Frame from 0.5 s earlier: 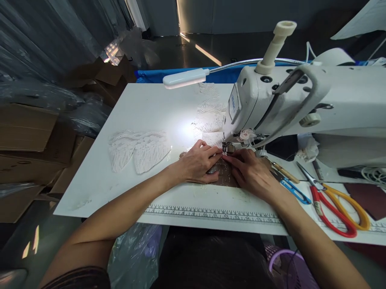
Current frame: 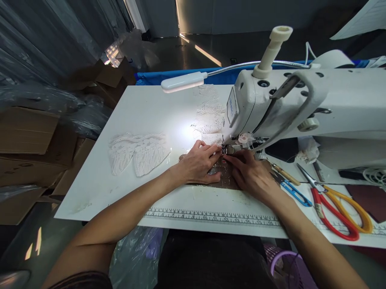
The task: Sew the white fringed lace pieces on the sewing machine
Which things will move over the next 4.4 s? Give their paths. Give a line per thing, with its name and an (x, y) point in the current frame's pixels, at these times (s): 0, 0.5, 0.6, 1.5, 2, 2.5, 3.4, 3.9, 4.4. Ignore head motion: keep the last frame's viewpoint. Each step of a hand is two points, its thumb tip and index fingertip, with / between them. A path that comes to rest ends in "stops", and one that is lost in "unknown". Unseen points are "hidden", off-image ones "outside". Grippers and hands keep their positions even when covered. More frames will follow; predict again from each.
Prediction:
white fringed lace piece: (140, 153) (140, 153) (140, 153) (140, 153) (145, 156) (201, 173) (229, 190) (232, 173) (207, 173)
left hand: (222, 173)/(223, 156) (223, 173)/(224, 153) (223, 173)/(224, 153) (186, 143)/(187, 129) (156, 158)/(152, 163) (213, 202)/(211, 199) (203, 182)/(198, 174) (216, 185)/(218, 176) (209, 173)/(201, 152)
right hand: (235, 168)/(226, 157) (243, 154)/(237, 154) (240, 159)/(237, 152) unknown

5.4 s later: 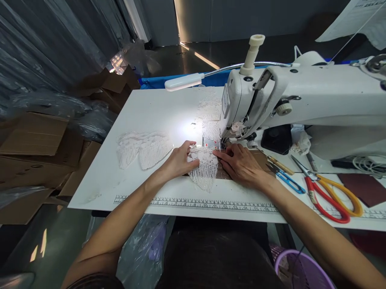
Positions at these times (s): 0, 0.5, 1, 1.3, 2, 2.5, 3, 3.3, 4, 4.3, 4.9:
white fringed lace piece: (203, 166) (204, 167) (203, 166) (203, 167) (206, 170) (211, 163) (213, 159) (213, 159) (213, 150) (215, 149) (212, 151)
left hand: (199, 161)/(197, 146) (201, 162)/(197, 147) (199, 158)/(193, 145) (198, 158)/(193, 144) (209, 162)/(212, 156) (217, 165)/(219, 153) (218, 160)/(222, 149) (218, 160)/(222, 148) (218, 161)/(222, 156) (219, 158)/(220, 150) (216, 139)/(215, 133)
right hand: (221, 162)/(213, 153) (226, 172)/(214, 167) (226, 174)/(213, 169) (226, 174)/(213, 169) (226, 173)/(213, 168) (228, 170)/(216, 164) (229, 166)/(218, 159) (230, 165)/(219, 160) (229, 164)/(220, 156) (229, 159)/(221, 151) (228, 163)/(220, 154)

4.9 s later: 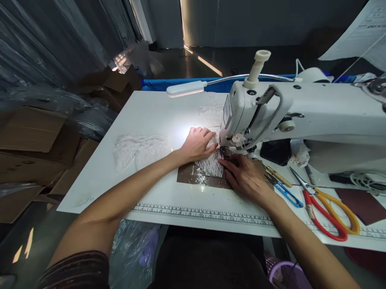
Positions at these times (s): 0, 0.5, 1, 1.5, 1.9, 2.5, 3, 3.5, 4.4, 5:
white fringed lace piece: (210, 159) (213, 157) (212, 160) (213, 153) (213, 153) (214, 155) (214, 153) (213, 148) (210, 141) (209, 139)
left hand: (216, 146)/(214, 140) (216, 169)/(216, 164) (219, 174)/(216, 170) (216, 170)/(217, 172) (216, 172)/(214, 175) (217, 172)/(216, 174) (214, 180)/(216, 176) (212, 178)/(218, 170) (216, 174)/(220, 161) (218, 173)/(221, 157)
right hand: (226, 172)/(219, 162) (238, 169)/(229, 160) (222, 174)/(221, 174) (228, 179)/(217, 175) (230, 181)/(217, 178) (230, 169)/(221, 160) (230, 172)/(219, 166) (229, 167)/(220, 158) (229, 167)/(221, 159) (238, 151)/(234, 158)

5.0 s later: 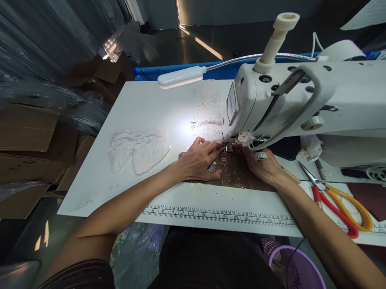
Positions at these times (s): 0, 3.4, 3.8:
white fringed lace piece: (208, 108) (184, 126) (184, 124)
left hand: (221, 171)/(224, 153) (178, 113)/(179, 111) (172, 116)/(175, 110)

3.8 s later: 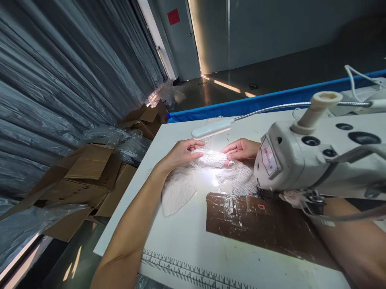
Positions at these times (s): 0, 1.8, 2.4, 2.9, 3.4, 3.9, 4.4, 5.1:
white fringed lace piece: (241, 179) (241, 179) (241, 179) (241, 179) (243, 174) (245, 169) stops
white fringed lace piece: hidden (168, 194) (277, 282) (265, 226) (267, 223) (254, 230) (245, 220) (243, 219)
left hand: (202, 154)/(204, 148) (182, 192)/(181, 198) (279, 273)/(264, 262) (236, 197)/(237, 181) unknown

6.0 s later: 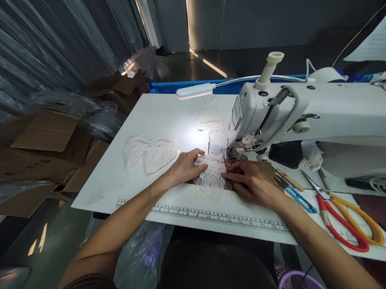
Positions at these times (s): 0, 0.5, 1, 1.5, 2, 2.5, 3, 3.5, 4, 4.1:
white fringed lace piece: (211, 174) (213, 176) (216, 176) (218, 170) (220, 169) (221, 167) (222, 162) (222, 160) (222, 158) (226, 160)
left hand: (210, 167)/(206, 157) (212, 164)/(214, 157) (223, 175)/(224, 161) (225, 169)/(229, 158) (224, 169)/(228, 158) (225, 169)/(227, 164) (226, 167)/(227, 156) unknown
right hand: (234, 184)/(221, 178) (234, 183)/(222, 179) (234, 182)/(222, 176) (235, 178)/(225, 170) (236, 177)/(225, 167) (236, 175)/(226, 167) (235, 169)/(225, 160) (253, 178)/(243, 166) (297, 179)/(286, 177) (304, 181)/(294, 177)

